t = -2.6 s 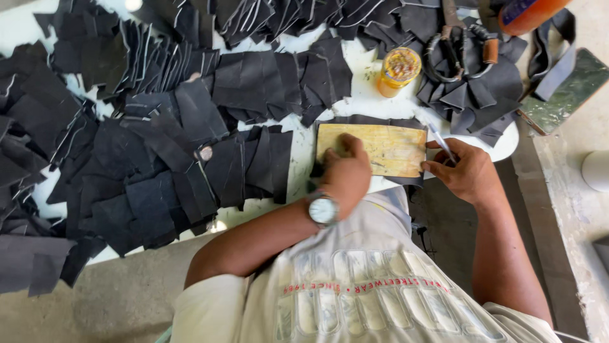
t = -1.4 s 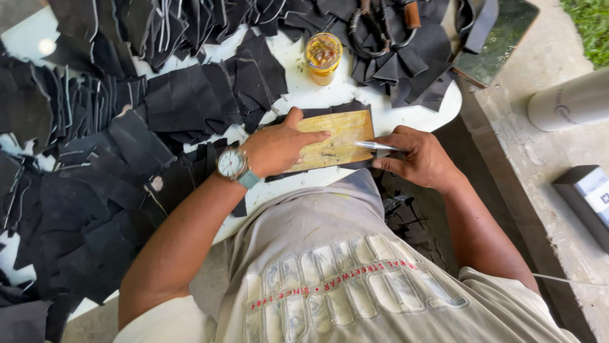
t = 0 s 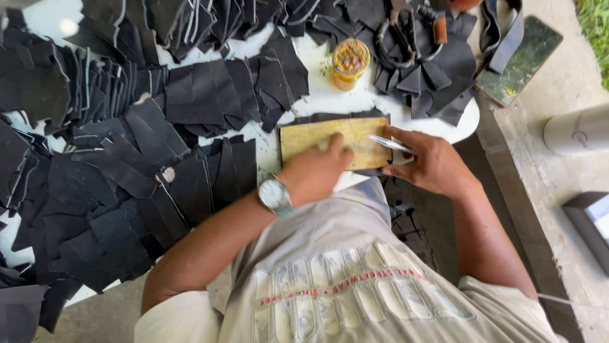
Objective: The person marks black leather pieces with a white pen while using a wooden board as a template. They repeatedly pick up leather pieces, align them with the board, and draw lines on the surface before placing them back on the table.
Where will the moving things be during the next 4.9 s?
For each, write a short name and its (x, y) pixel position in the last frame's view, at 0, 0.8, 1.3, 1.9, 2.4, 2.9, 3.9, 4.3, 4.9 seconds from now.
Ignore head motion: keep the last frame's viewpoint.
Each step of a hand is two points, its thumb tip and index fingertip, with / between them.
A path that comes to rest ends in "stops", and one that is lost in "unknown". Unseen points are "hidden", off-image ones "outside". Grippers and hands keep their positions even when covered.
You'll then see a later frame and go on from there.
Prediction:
yellow rectangular template board: (335, 145) (335, 139) (334, 132) (337, 146) (334, 147) (337, 145) stops
white pen: (391, 145) (386, 131) (386, 111) (428, 127) (414, 118) (294, 123) (273, 119) (270, 113) (272, 109)
left hand: (329, 172)/(342, 154) (313, 164)/(339, 131) (321, 148)/(337, 118) (332, 164)/(361, 154) (352, 173)/(366, 153) (365, 209)/(368, 159) (365, 204)/(359, 164) (362, 200)/(355, 157) (360, 202)/(353, 159)
right hand: (385, 172)/(385, 129) (384, 142)/(391, 132) (383, 122)/(393, 124) (410, 140)/(405, 131) (405, 134)/(399, 124) (291, 146)/(288, 141) (281, 151)/(274, 138) (277, 133)/(276, 125) (275, 132)/(277, 125)

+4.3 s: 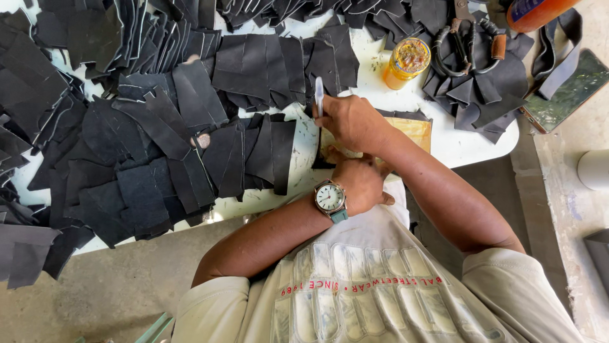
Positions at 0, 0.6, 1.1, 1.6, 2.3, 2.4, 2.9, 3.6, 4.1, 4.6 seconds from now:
white pen: (319, 99) (321, 95) (315, 96) (338, 87) (325, 91) (351, 103) (355, 87) (453, 97) (388, 107) (336, 77)
left hand: (390, 204)/(390, 159) (388, 204)/(388, 161) (387, 206)/(394, 158) (389, 199)/(385, 151) (392, 198)/(385, 153) (394, 197)/(388, 150) (398, 196)/(391, 145) (402, 198)/(401, 144) (401, 198)/(402, 143) (397, 191)/(391, 145)
right hand: (321, 121)/(322, 112) (320, 119)/(322, 113) (317, 119)/(319, 111) (330, 115)/(330, 106) (327, 116)/(327, 108) (341, 120)/(339, 113) (344, 108)/(342, 104) (430, 119)/(429, 115) (397, 123)/(400, 111) (330, 106)/(331, 101)

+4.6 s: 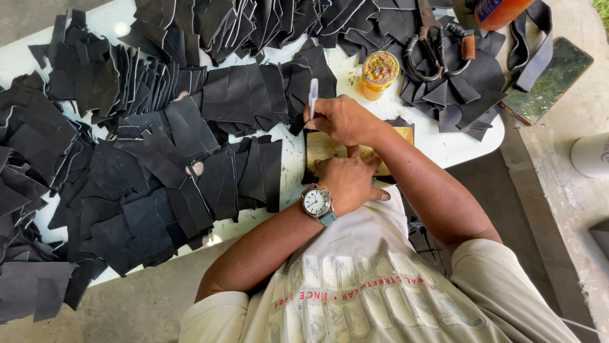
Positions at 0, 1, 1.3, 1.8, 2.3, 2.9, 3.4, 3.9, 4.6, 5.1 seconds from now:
white pen: (312, 100) (421, 100) (345, 112) (330, 97) (440, 103) (449, 121) (459, 138) (445, 132) (458, 159) (441, 166)
left hand: (386, 199)/(375, 155) (389, 202)/(385, 150) (388, 201)/(384, 151) (387, 197)/(380, 149) (373, 170)/(386, 153) (394, 178)/(407, 159) (396, 181)/(402, 162) (395, 181)/(405, 161) stops
right hand: (310, 127)/(310, 122) (412, 123)/(413, 118) (351, 128)/(355, 119) (325, 123)/(323, 117) (420, 125)/(422, 120) (431, 134)/(433, 128) (437, 148)/(434, 142) (427, 138)/(430, 132) (437, 174)/(435, 168) (428, 181)/(425, 178)

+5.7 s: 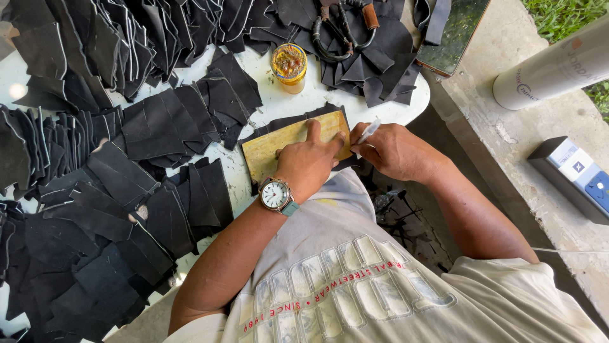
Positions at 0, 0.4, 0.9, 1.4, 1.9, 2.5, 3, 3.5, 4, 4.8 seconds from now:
white pen: (366, 134) (369, 131) (381, 135) (349, 155) (346, 153) (364, 145) (336, 159) (318, 170) (351, 145) (350, 165)
left hand: (335, 163)/(340, 135) (335, 163)/(340, 135) (329, 159)/(343, 133) (323, 152)/(338, 140) (323, 154)/(339, 136) (319, 156)/(334, 134) (293, 161)/(316, 142) (292, 164)/(317, 144) (308, 166)/(312, 148) (309, 166)/(311, 149)
right hand: (357, 152)/(354, 146) (360, 152)/(357, 146) (365, 154)/(365, 148) (338, 170)/(337, 162) (340, 170)/(336, 161) (350, 162)/(347, 157) (313, 176)/(313, 171) (304, 181)/(302, 176) (332, 165)/(331, 160) (329, 175)/(326, 169)

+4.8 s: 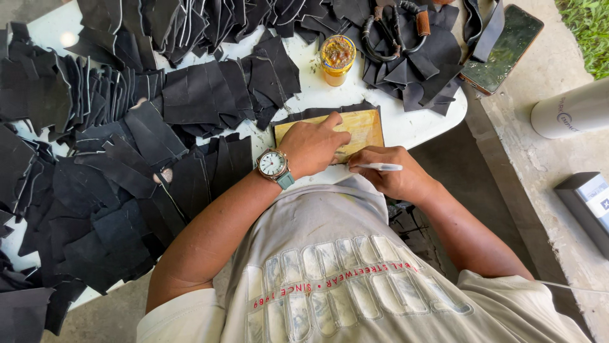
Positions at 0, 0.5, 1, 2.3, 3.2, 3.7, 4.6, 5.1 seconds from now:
white pen: (377, 167) (347, 164) (327, 164) (328, 157) (315, 157) (312, 160) (262, 140) (262, 145)
left hand: (334, 161)/(339, 144) (295, 153)/(337, 142) (292, 167)/(335, 144) (284, 161)/(325, 149) (295, 160)/(335, 143) (298, 163)/(335, 143) (342, 182)/(334, 166) (345, 184)/(338, 166)
right hand: (353, 172)/(352, 167) (320, 178)/(326, 169) (302, 175)/(305, 168) (313, 170)/(313, 164) (297, 173)/(304, 165) (294, 175)/(296, 167) (261, 164)/(269, 157) (265, 166)/(270, 157)

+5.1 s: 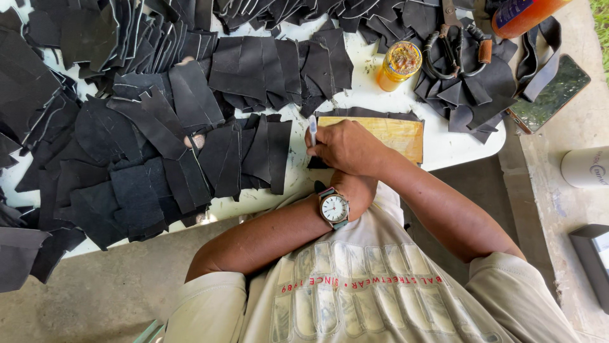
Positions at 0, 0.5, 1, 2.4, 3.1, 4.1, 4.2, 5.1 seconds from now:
white pen: (313, 133) (327, 142) (327, 144) (325, 144) (328, 137) (313, 133) (311, 138) (317, 95)
left hand: (373, 191)/(368, 172) (371, 200)/(367, 179) (369, 198)/(367, 175) (369, 197)/(369, 170) (368, 200)/(367, 171) (369, 199)/(368, 166) (369, 199)/(369, 165) (372, 186)/(371, 153)
right hand: (311, 155)/(317, 147) (322, 161)/(322, 158) (325, 163)/(329, 158) (321, 158)/(321, 155) (321, 157)/(322, 154) (312, 154)/(316, 149) (312, 154)/(316, 149) (313, 117)/(318, 111)

